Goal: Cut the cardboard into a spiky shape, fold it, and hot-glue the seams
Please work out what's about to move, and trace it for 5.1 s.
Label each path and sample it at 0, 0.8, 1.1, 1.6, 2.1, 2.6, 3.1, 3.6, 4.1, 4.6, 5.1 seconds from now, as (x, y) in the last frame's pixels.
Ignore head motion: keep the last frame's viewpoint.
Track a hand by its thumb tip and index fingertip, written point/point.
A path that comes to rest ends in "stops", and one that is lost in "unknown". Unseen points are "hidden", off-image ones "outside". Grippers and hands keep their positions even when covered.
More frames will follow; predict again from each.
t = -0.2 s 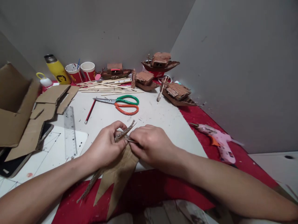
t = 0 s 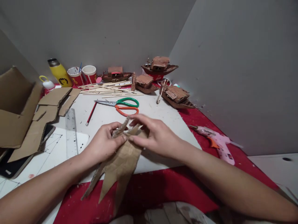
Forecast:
spiky cardboard cutout: (121, 162) (119, 164) (122, 162) (123, 164) (122, 160) (123, 159) (136, 153) (130, 165) stops
left hand: (129, 138)/(130, 134) (126, 142)/(129, 141) (127, 142)/(130, 141) (129, 143)/(136, 136) (127, 139)/(131, 142) (124, 134)/(127, 133) (104, 113)/(94, 98) (116, 148)/(115, 152) (118, 151)/(116, 156) (115, 151)/(114, 157) (117, 155)/(114, 162)
right hand: (132, 137)/(127, 123) (133, 138)/(132, 143) (134, 135)/(134, 140) (132, 141)/(137, 146) (136, 143)/(143, 146) (131, 139)/(136, 143) (145, 143)/(150, 148) (128, 150)/(129, 149) (124, 149)/(128, 153) (134, 149)/(138, 150) (135, 150)/(137, 154)

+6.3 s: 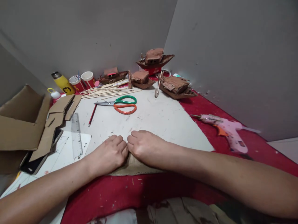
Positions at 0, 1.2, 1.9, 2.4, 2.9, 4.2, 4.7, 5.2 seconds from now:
spiky cardboard cutout: (132, 166) (127, 167) (125, 152) (110, 142) (105, 153) (106, 156) (107, 152) (123, 161)
left hand: (124, 150)/(124, 153) (110, 152)/(114, 153) (99, 138)/(99, 125) (94, 114)/(115, 115) (87, 116)/(122, 122) (98, 131)/(120, 133) (103, 151)/(103, 155) (114, 150)/(113, 154)
right hand: (132, 145)/(131, 149) (137, 151)/(139, 153) (140, 143)/(140, 147) (121, 145)/(123, 144) (107, 106)/(95, 112) (94, 105)/(100, 106) (139, 102)/(140, 94) (123, 147)/(124, 145)

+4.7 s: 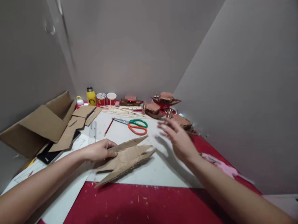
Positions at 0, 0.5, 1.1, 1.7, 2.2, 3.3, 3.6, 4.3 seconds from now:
spiky cardboard cutout: (125, 158) (133, 173) (131, 171) (128, 169) (128, 167) (125, 147) (128, 152) (134, 147)
left hand: (122, 156)/(120, 160) (126, 160)/(125, 164) (127, 158)/(126, 163) (125, 157)/(126, 161) (125, 151)/(129, 151) (118, 126)/(125, 122) (130, 129)/(141, 128) (113, 125)/(117, 120)
right hand: (159, 125)/(159, 119) (134, 159)/(135, 158) (136, 159)/(135, 163) (136, 161)/(135, 164) (136, 159)/(136, 162) (132, 129)/(136, 132) (131, 136)/(130, 136) (132, 140)/(131, 142)

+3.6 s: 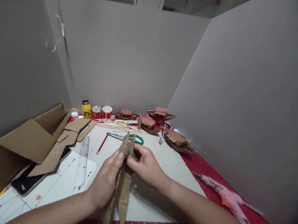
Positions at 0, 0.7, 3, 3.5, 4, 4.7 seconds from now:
spiky cardboard cutout: (122, 179) (129, 171) (125, 205) (129, 204) (127, 167) (126, 178)
left hand: (124, 153)/(137, 150) (106, 146)/(111, 138) (121, 189)/(118, 193) (121, 190)/(123, 194) (105, 139)/(110, 138) (119, 146)/(132, 150)
right hand: (126, 158)/(125, 158) (127, 163)/(126, 165) (134, 193)/(140, 210) (145, 203)/(143, 213) (136, 166)/(140, 171) (135, 156)/(128, 144)

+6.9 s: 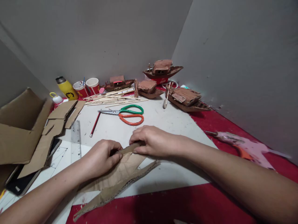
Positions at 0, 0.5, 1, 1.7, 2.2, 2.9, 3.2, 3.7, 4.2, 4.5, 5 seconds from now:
spiky cardboard cutout: (119, 174) (123, 175) (115, 181) (114, 181) (112, 180) (112, 192) (115, 186) (121, 193) (119, 205) (121, 193) (121, 201)
left hand: (122, 155)/(122, 161) (120, 160)/(122, 166) (109, 165)/(112, 168) (108, 163)/(108, 169) (103, 164)/(107, 168) (106, 172)/(104, 178) (101, 172)/(101, 175) (104, 178)/(104, 183) (109, 184)/(106, 193) (108, 175)/(109, 179) (116, 179)/(112, 187)
right hand: (136, 150)/(134, 150) (131, 154)/(135, 159) (129, 163)/(130, 164) (124, 164)/(126, 166) (122, 164)/(125, 169) (122, 169)/(123, 176) (117, 169)/(121, 169) (119, 172)/(121, 174) (125, 180)/(126, 188) (126, 171)/(128, 176) (130, 181)/(131, 190)

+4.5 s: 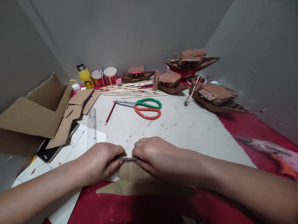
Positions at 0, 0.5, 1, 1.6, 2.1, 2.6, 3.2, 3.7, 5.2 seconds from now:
spiky cardboard cutout: (133, 177) (132, 184) (134, 181) (134, 156) (155, 202) (145, 187) (145, 175) (156, 193) (145, 172)
left hand: (121, 160)/(121, 164) (128, 165)/(124, 170) (127, 166)/(123, 169) (112, 153)/(113, 160) (126, 169)/(142, 151) (127, 143)/(144, 136) (135, 135)/(149, 130) (143, 147)/(156, 138) (141, 137)/(143, 115)
right hand: (139, 159)/(140, 164) (141, 169)/(141, 177) (143, 166)/(142, 172) (207, 152)/(195, 135) (174, 146)/(159, 130) (137, 159)/(136, 131) (141, 132)/(138, 124) (152, 132)/(145, 114) (143, 135)/(138, 133)

